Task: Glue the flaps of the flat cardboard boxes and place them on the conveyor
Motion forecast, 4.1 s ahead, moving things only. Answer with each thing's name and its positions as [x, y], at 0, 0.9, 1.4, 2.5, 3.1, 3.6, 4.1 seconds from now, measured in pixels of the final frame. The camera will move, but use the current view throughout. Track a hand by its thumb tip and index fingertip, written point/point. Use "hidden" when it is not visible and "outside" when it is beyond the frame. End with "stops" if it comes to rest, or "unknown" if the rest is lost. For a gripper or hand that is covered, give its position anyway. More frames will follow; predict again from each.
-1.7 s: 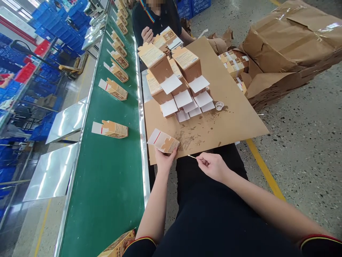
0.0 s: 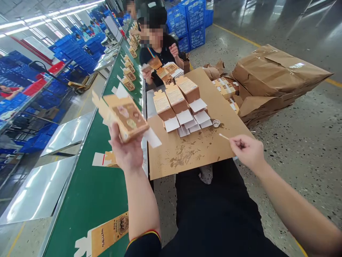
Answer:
thin glue swab: [225, 137] [182, 159] [186, 163] [211, 165] [213, 159] [236, 146] [221, 121]
small orange printed carton: [126, 118] [156, 154] [160, 154] [109, 213] [116, 136] stops
small orange printed carton: hidden hidden hidden hidden [153, 126] [146, 129] [162, 156]
left hand: [119, 130]/[114, 117] [170, 159]/[153, 152] [174, 160]/[159, 154] [134, 198]/[114, 207] [128, 158]/[124, 156] [145, 131]/[145, 129] [171, 160]/[162, 151]
right hand: [229, 140]/[229, 144] [187, 161]/[188, 166] [191, 166]/[193, 172] [214, 166]/[216, 170] [217, 161]/[220, 166] [240, 150]/[239, 153] [222, 121]/[223, 125]

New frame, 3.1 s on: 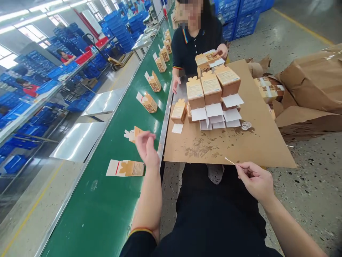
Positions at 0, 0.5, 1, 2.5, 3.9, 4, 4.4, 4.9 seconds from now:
thin glue swab: [230, 161] [263, 157] [250, 125] [211, 174] [248, 153] [252, 138] [251, 126] [199, 155]
small orange printed carton: [178, 112] [170, 114] [179, 142] [189, 146] [136, 141] stops
small orange printed carton: hidden hidden hidden hidden [174, 112] [170, 117] [181, 136] [184, 137]
left hand: [150, 135]/[147, 132] [168, 115]/[168, 113] [186, 150]/[178, 138] [196, 155]/[184, 146] [172, 114]/[170, 113] [168, 119]/[167, 117] [182, 146]/[176, 137] [185, 145]/[173, 138]
right hand: [235, 165]/[236, 171] [266, 161]/[264, 165] [252, 125]/[252, 130] [216, 178]/[217, 186] [252, 156]/[251, 162] [256, 142]/[256, 147] [250, 124]/[258, 130] [202, 158]/[202, 164]

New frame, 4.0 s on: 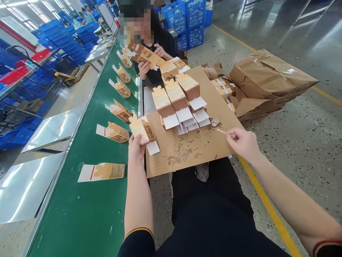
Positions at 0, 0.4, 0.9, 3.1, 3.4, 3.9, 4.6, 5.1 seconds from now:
thin glue swab: [222, 131] [219, 121] [183, 159] [215, 158] [224, 136] [218, 121] [180, 162] [192, 173]
small orange printed carton: [142, 131] [153, 151] [157, 151] [104, 168] stops
small orange printed carton: [162, 104] [162, 104] [162, 104] hidden [146, 111] [155, 151] [162, 150] [166, 151]
left hand: [143, 131]/[142, 129] [164, 155]/[156, 147] [166, 154]/[154, 149] unknown
right hand: [225, 135]/[227, 139] [218, 119]/[225, 124] [186, 161]/[188, 167] [220, 161]/[220, 167] [227, 139]/[228, 143] [217, 120]/[222, 125] [183, 164]/[185, 170] [198, 176]/[201, 183]

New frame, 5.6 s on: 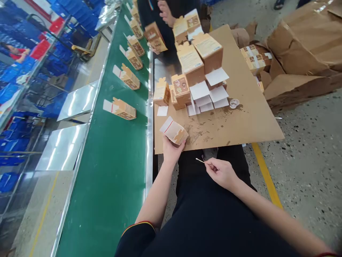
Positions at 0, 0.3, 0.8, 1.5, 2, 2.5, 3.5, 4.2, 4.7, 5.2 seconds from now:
thin glue swab: [201, 161] [208, 157] [214, 153] [232, 148] [238, 103] [201, 139] [201, 154] [208, 149] [210, 146] [231, 149]
small orange printed carton: [175, 131] [108, 155] [96, 138] [124, 69] stops
small orange printed carton: hidden hidden [152, 96] [143, 98] [167, 126] [170, 127] [179, 132] [113, 148] [113, 130] [113, 130]
left hand: [182, 141]/[167, 135] [137, 147]/[116, 154] [128, 133]/[117, 132] [147, 104]/[143, 103] [176, 131]/[168, 123] [180, 132]/[170, 127] [187, 141]/[172, 133] [136, 144]/[119, 149] [136, 144]/[113, 148] unknown
right hand: [207, 164]/[208, 171] [212, 160]/[213, 166] [217, 155]/[218, 161] [237, 153]/[235, 158] [239, 102]/[240, 109] [208, 139]/[207, 144] [206, 157]/[207, 164] [212, 152]/[212, 158] [217, 150]/[217, 155] [238, 153]/[235, 157]

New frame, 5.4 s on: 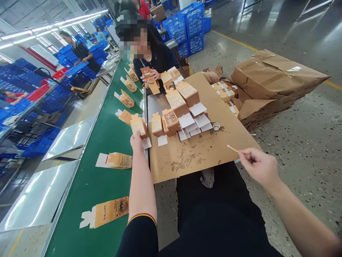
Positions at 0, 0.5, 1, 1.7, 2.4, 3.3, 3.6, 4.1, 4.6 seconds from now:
thin glue swab: [233, 148] [221, 125] [187, 163] [199, 173] [200, 173] [222, 162] [228, 135] [222, 125] [187, 164]
small orange printed carton: [139, 127] [156, 159] [163, 156] [170, 158] [108, 202] [110, 181] stops
small orange printed carton: hidden hidden [146, 130] [146, 130] [146, 130] [143, 146] [141, 153] [154, 163] [161, 158]
left hand: [140, 130]/[140, 131] [166, 163]/[157, 153] [176, 161]/[162, 154] [181, 164]/[166, 160] [130, 189]/[108, 202] unknown
right hand: [237, 152]/[237, 157] [219, 123]/[226, 128] [192, 166]/[194, 172] [205, 177]/[207, 184] [205, 175]/[206, 181] [227, 166]/[228, 170] [233, 139]/[233, 142] [225, 128]/[227, 130] [190, 167]/[193, 173]

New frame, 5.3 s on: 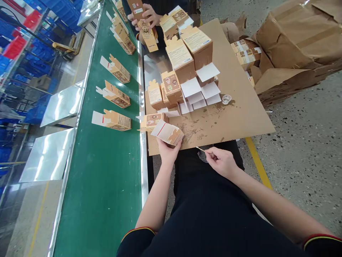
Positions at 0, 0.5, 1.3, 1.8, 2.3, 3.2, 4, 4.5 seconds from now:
thin glue swab: [201, 149] [209, 148] [214, 141] [233, 118] [231, 99] [185, 140] [198, 155] [205, 149]
small orange printed carton: [168, 133] [108, 161] [88, 158] stops
small orange printed carton: [154, 121] [154, 121] [157, 120] [159, 139] [160, 132] [164, 133] [168, 133] [101, 166]
left hand: [180, 140]/[164, 132] [135, 154]/[112, 157] [158, 128]/[155, 116] [150, 134]/[158, 129] [162, 134]/[159, 128] [173, 138]/[157, 130] [179, 140]/[162, 134] [123, 156]/[100, 162]
right hand: [206, 153]/[206, 159] [214, 152]/[213, 156] [220, 144]/[219, 149] [237, 120]/[238, 126] [232, 100]/[233, 103] [187, 143]/[189, 148] [204, 159]/[206, 166] [209, 153]/[210, 159]

